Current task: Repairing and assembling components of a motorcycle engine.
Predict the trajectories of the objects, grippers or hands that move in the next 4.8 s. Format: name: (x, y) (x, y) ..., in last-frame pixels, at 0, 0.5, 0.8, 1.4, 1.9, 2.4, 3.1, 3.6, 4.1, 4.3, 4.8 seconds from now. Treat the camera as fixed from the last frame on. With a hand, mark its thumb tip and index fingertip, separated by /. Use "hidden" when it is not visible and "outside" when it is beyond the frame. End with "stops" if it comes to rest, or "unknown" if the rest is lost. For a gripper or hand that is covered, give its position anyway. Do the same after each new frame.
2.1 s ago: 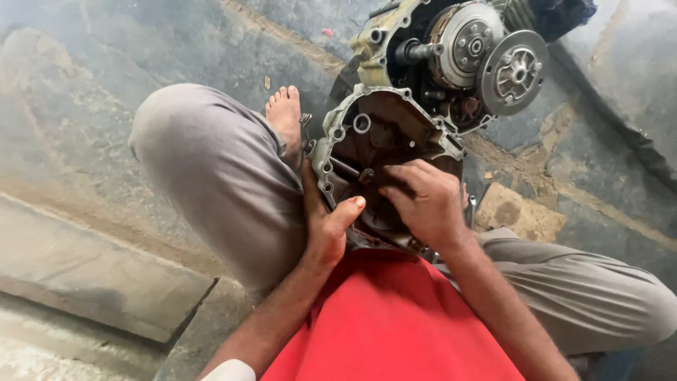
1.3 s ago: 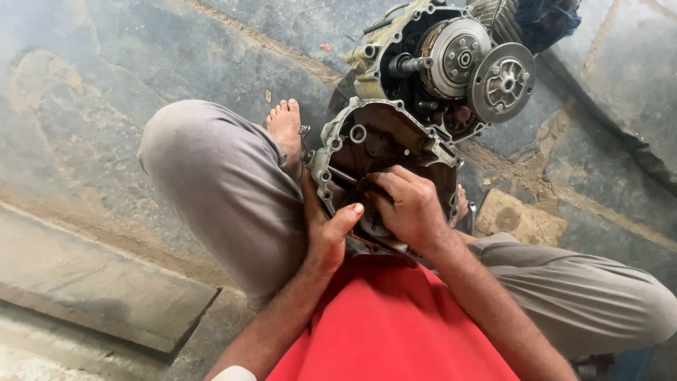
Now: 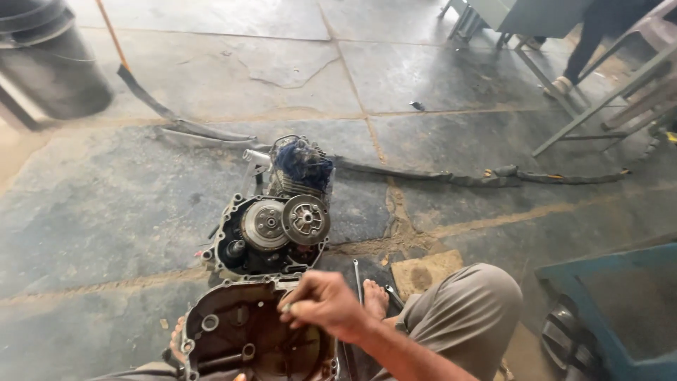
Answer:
silver Kawasaki clutch cover: hidden (269, 359) (267, 353) (268, 355) (266, 355) (277, 347) (264, 336) (318, 245) (371, 283) (347, 299) (324, 280)
small metal clutch push pin: (286, 308) (338, 263) (329, 247) (267, 233) (267, 232) (276, 235) hidden hidden hidden hidden hidden
right hand: (293, 305)/(293, 301) (346, 267)/(346, 258) (337, 246)/(332, 236) (274, 236)/(263, 224) (275, 233)/(264, 221) (303, 236)/(294, 224) (346, 362)/(355, 354) (408, 332)/(462, 306) (442, 327)/(497, 304) (410, 337)/(472, 311) (399, 290)/(422, 248)

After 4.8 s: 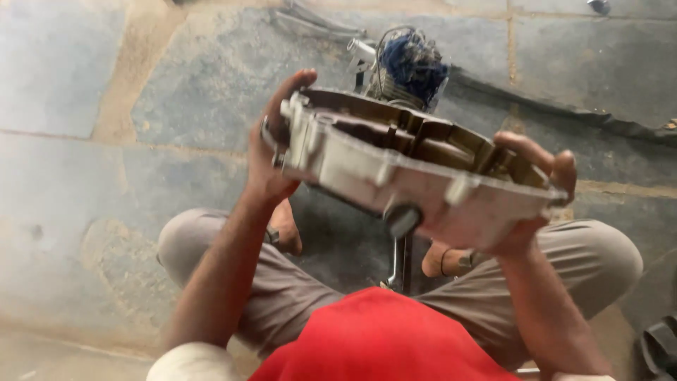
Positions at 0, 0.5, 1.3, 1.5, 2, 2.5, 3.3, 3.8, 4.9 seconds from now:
silver Kawasaki clutch cover: (415, 169) (403, 169) (386, 138) (390, 117) (385, 106) (393, 85) (380, 110) (375, 112) (370, 113)
left hand: (327, 161)/(300, 77) (333, 169)/(315, 85) (331, 152)/(302, 110) (331, 137)/(311, 109) (303, 100)/(317, 109) (328, 78)/(327, 82) (327, 121)/(309, 116) (321, 121)/(307, 117) (318, 122)/(300, 115)
right hand: (505, 208)/(563, 164) (434, 201)/(506, 182) (429, 182)/(464, 134) (451, 146)/(450, 128) (461, 98)/(445, 104) (470, 65)/(463, 74) (448, 91)/(438, 102) (440, 97)/(430, 105) (430, 98)/(422, 104)

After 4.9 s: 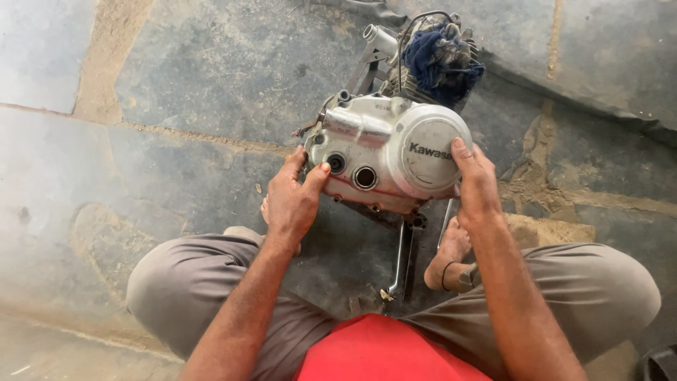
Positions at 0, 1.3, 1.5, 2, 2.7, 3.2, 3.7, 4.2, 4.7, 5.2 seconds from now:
silver Kawasaki clutch cover: (386, 151) (384, 157) (386, 156) (380, 158) (381, 155) (381, 161) (381, 157) (382, 155) (382, 147) (381, 136)
left hand: (324, 165)/(303, 146) (319, 169)/(304, 145) (319, 169)/(301, 148) (318, 169)/(304, 147) (318, 165)/(306, 141) (313, 154)/(311, 142) (311, 152)/(312, 147) (314, 145)/(316, 139) (314, 141)/(308, 131) (275, 165)/(279, 153)

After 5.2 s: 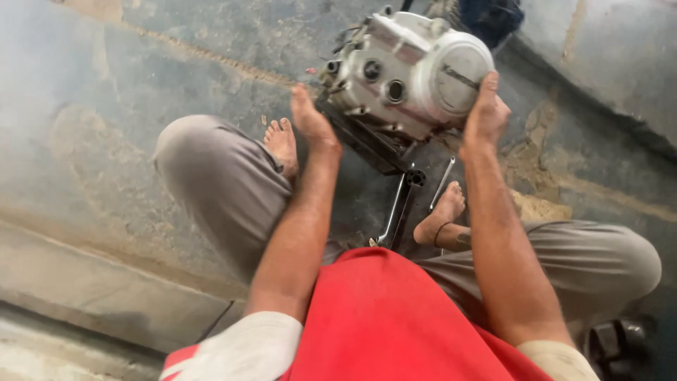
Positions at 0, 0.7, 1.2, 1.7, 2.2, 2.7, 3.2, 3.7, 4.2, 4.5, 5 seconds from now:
silver Kawasaki clutch cover: (413, 76) (434, 65) (409, 85) (402, 95) (407, 97) (399, 101) (394, 70) (402, 66) (404, 71) (372, 71) (368, 75)
left hand: (303, 86)/(305, 79) (388, 97)/(336, 85) (380, 111)/(336, 93) (370, 112)/(334, 92) (372, 116)/(341, 93) (357, 119)/(322, 95) (357, 91)/(318, 63) (365, 90)/(323, 62) (365, 90)/(328, 65) (333, 92)/(301, 70) (331, 88)/(300, 67)
right hand: (496, 75)/(472, 92) (522, 66)/(508, 78) outside (443, 55)/(470, 35) (450, 114)/(477, 77) (541, 114)/(528, 105) (621, 145)/(617, 137) (615, 146)/(616, 132) (605, 131)/(608, 115) (629, 240)/(638, 229) (441, 304)/(442, 301)

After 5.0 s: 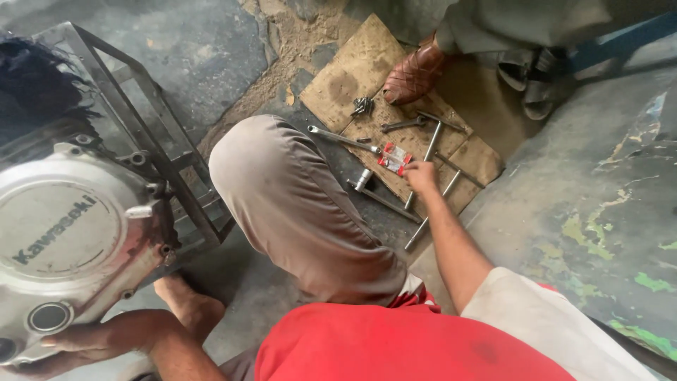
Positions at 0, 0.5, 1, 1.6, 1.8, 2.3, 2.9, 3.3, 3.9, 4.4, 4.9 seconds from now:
silver Kawasaki clutch cover: (58, 249) (35, 258) (35, 255) (36, 249) (28, 238) (19, 240) (15, 243) (17, 243) (27, 245) (30, 233) (33, 239)
steel cover bolt: (364, 140) hidden hidden hidden hidden (124, 160) (124, 173) (123, 171) hidden hidden (145, 178)
left hand: (51, 332)/(14, 358) (42, 347)/(3, 368) (39, 347)/(0, 361) (49, 329)/(12, 356) (49, 318)/(13, 345) (25, 329)/outside (26, 332)/outside (29, 333)/outside (37, 322)/outside (45, 316)/outside (35, 331)/outside
right hand: (405, 172)/(404, 167) (361, 138)/(356, 134) (355, 111)/(360, 113) outside outside (130, 158)/(118, 155) (132, 175)/(114, 168) (132, 171)/(114, 166) (144, 169)/(140, 167) (156, 166)/(151, 164) (146, 133)/(136, 130)

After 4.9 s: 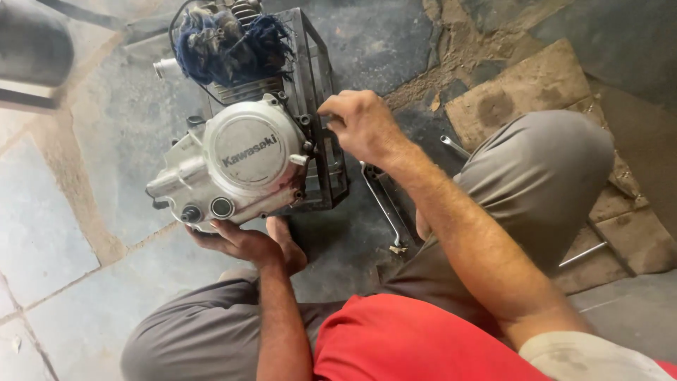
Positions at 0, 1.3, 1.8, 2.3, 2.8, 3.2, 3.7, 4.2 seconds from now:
silver Kawasaki clutch cover: (233, 164) (229, 173) (231, 175) (234, 176) (236, 178) (229, 203) (234, 168) (207, 176)
bunch of steel bolts: hidden (508, 150) (497, 161) (505, 152) (519, 156) (530, 160) (594, 148) hidden
right hand: (329, 119)/(324, 115) (491, 151)/(518, 142) (502, 152)/(516, 157) (519, 152)/(523, 143) (529, 135)/(533, 133) (550, 140)/(544, 135) (614, 136)/(613, 130) (384, 137)/(378, 132)

